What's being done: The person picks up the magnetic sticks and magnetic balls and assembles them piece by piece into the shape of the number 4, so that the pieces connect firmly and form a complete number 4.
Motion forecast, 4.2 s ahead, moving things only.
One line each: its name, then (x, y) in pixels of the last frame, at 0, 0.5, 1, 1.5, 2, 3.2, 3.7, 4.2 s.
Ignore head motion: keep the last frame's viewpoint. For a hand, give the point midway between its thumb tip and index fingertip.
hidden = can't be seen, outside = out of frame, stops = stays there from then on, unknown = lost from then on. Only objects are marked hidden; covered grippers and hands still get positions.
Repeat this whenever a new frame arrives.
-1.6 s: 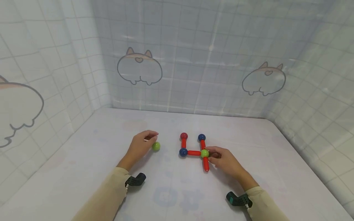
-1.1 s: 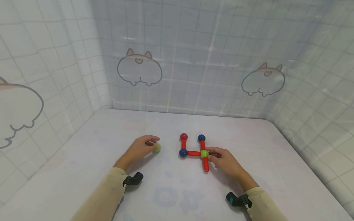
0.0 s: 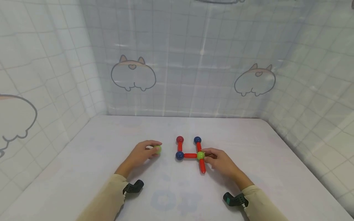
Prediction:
green magnetic ball: (157, 150) (161, 145) (166, 147) (176, 153) (180, 156) (197, 175) (200, 175) (202, 177)
left hand: (155, 148) (158, 146) (163, 148) (172, 154) (177, 157) (194, 178) (199, 177) (199, 179)

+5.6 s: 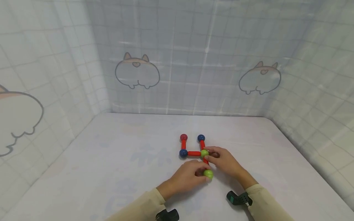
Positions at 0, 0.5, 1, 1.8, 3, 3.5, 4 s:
left hand: (207, 177) (206, 177) (206, 176) (190, 161) (155, 147) (154, 147) (151, 145)

